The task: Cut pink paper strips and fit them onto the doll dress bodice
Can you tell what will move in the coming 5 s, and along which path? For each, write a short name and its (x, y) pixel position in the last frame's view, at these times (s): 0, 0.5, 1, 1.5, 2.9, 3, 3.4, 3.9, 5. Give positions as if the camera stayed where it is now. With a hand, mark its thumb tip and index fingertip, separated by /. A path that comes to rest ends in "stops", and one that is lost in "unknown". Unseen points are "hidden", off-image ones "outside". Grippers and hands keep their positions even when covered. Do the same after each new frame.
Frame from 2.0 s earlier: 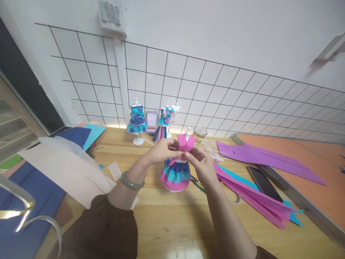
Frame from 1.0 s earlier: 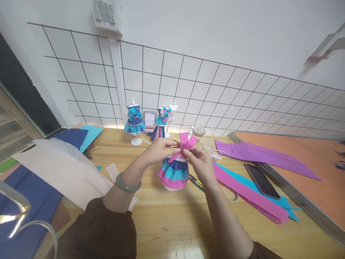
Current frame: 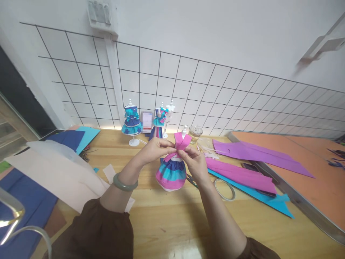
mini mannequin in pink and blue paper dress: (174, 165) (173, 164) (173, 164) (173, 163) (178, 169) stops
left hand: (177, 151)/(179, 151) (179, 152)/(180, 147) (177, 152)/(180, 145) (178, 153)/(180, 147) (186, 162)/(191, 156) (187, 162)/(190, 158) (190, 164)/(192, 157) (188, 163)/(192, 158) (186, 161)/(191, 157)
right hand: (180, 151)/(177, 150) (177, 152)/(176, 150) (178, 155)/(175, 148) (180, 152)/(177, 148) (194, 146)/(191, 141) (195, 146)/(192, 141) (195, 147)/(192, 143) (194, 148)/(193, 137) (186, 153)/(193, 132)

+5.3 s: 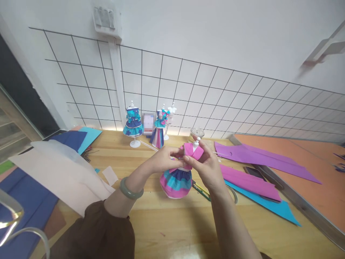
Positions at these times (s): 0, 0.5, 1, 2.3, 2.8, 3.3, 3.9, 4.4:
mini mannequin in pink and blue paper dress: (181, 172) (180, 171) (174, 164) (172, 161) (177, 174) (171, 197) stops
thin roll of white tape: (230, 194) (230, 194) hidden (222, 191) (237, 204) (242, 211) (236, 206) (229, 200)
left hand: (187, 163)/(193, 158) (187, 163)/(190, 160) (179, 152)/(180, 148) (178, 153)/(179, 147) (179, 156)/(179, 151) (170, 174)/(171, 174) (168, 176)/(170, 175) (167, 174)/(171, 176)
right hand: (186, 155)/(194, 134) (185, 155)/(195, 134) (223, 142)/(215, 135) (220, 182)/(218, 183) (211, 186)/(209, 183) (209, 187)/(206, 185) (214, 183)/(212, 181) (227, 184)/(227, 186)

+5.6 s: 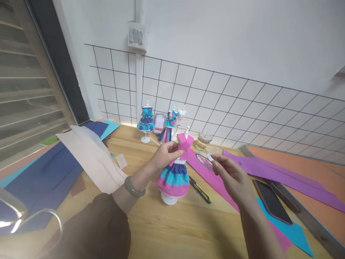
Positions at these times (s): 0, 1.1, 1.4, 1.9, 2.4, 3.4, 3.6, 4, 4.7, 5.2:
thin roll of white tape: (205, 160) (192, 160) hidden hidden hidden hidden (192, 161) (207, 176) (190, 170) (190, 168)
left hand: (185, 152)/(183, 150) (184, 153)/(181, 152) (185, 156)/(184, 150) (186, 156)/(187, 153) (187, 156)/(189, 155) (185, 156)/(187, 153) (184, 154)/(184, 151) (182, 151)/(182, 147) (180, 153)/(181, 150) (181, 157)/(183, 156)
right hand: (214, 163)/(210, 159) (188, 154)/(188, 158) (188, 155)/(187, 159) (188, 155)/(188, 159) (189, 155)/(189, 159) (189, 155)/(188, 160) (192, 156)/(192, 159) (216, 156)/(213, 164) (193, 156)/(195, 162) (185, 155)/(188, 161)

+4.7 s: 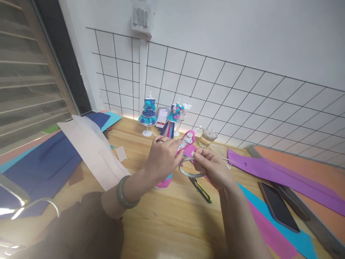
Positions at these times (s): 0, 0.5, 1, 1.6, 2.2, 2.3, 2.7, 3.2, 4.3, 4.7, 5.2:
mini mannequin in pink and blue paper dress: (174, 161) (173, 167) (177, 170) (177, 172) (177, 173) (177, 173) (177, 174) (175, 170) (175, 170) (176, 173) (175, 177)
thin roll of white tape: (192, 168) (192, 166) (194, 166) (194, 166) (195, 167) (195, 168) (196, 169) (197, 167) (200, 166) (201, 168) (201, 171)
left hand: (182, 149)/(183, 145) (182, 153)/(185, 153) (186, 154)/(187, 142) (188, 156)/(187, 153) (189, 156)/(186, 152) (189, 157)/(186, 153) (186, 156)/(186, 153) (184, 155)/(184, 149) (188, 153)/(186, 146) stops
right hand: (197, 153)/(198, 159) (188, 152)/(190, 158) (189, 151)/(190, 158) (189, 151)/(192, 160) (189, 152)/(193, 160) (189, 152)/(193, 161) (191, 154)/(191, 160) (193, 156)/(193, 157) (193, 153)/(193, 155) (197, 155)/(192, 156) (197, 158)/(195, 163)

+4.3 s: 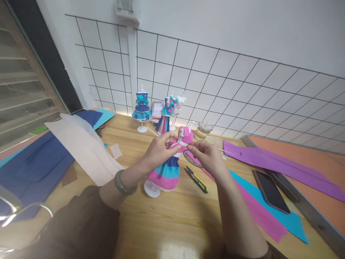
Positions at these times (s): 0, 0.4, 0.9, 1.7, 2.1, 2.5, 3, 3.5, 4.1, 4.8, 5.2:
mini mannequin in pink and blue paper dress: (169, 164) (170, 167) (169, 170) (168, 172) (165, 164) (166, 164) (167, 166) (167, 166) (167, 165) (171, 160) (171, 159)
thin roll of white tape: (194, 158) (195, 160) (195, 163) (192, 160) (188, 159) stops
left hand: (182, 147)/(180, 140) (183, 148)/(180, 140) (182, 148)/(180, 141) (182, 151)/(183, 142) (182, 151)/(182, 139) (183, 153)/(184, 142) (183, 154)/(185, 144) (175, 146)/(182, 146) (178, 145)/(179, 148) (186, 156)/(184, 142) (184, 150)/(182, 143)
right hand: (187, 146)/(187, 148) (191, 148)/(186, 149) (191, 151)/(190, 156) (189, 154)/(192, 160) (189, 154)/(185, 145) (185, 152)/(184, 149) (186, 154)/(184, 148) (186, 155)/(183, 149) (185, 153)/(184, 148) (185, 147)/(184, 145) (182, 145)/(181, 143)

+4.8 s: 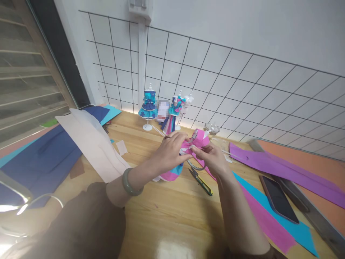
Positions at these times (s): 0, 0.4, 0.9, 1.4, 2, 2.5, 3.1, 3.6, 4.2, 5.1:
mini mannequin in pink and blue paper dress: (178, 160) (178, 159) (177, 153) (178, 154) (177, 152) (176, 148) (175, 149) (175, 149) (174, 153) (177, 159)
thin roll of white tape: (196, 160) (196, 161) (194, 158) (195, 160) (195, 161) (194, 161) (193, 160) (192, 158) (198, 153) (197, 155)
left hand: (193, 156)/(192, 142) (191, 150)/(189, 143) (186, 146)/(187, 139) (187, 146)/(188, 141) (186, 145)/(186, 144) (190, 149)/(185, 142) (185, 146)/(185, 141) (184, 141)/(181, 137) (184, 143)/(181, 138) (189, 142)/(186, 142)

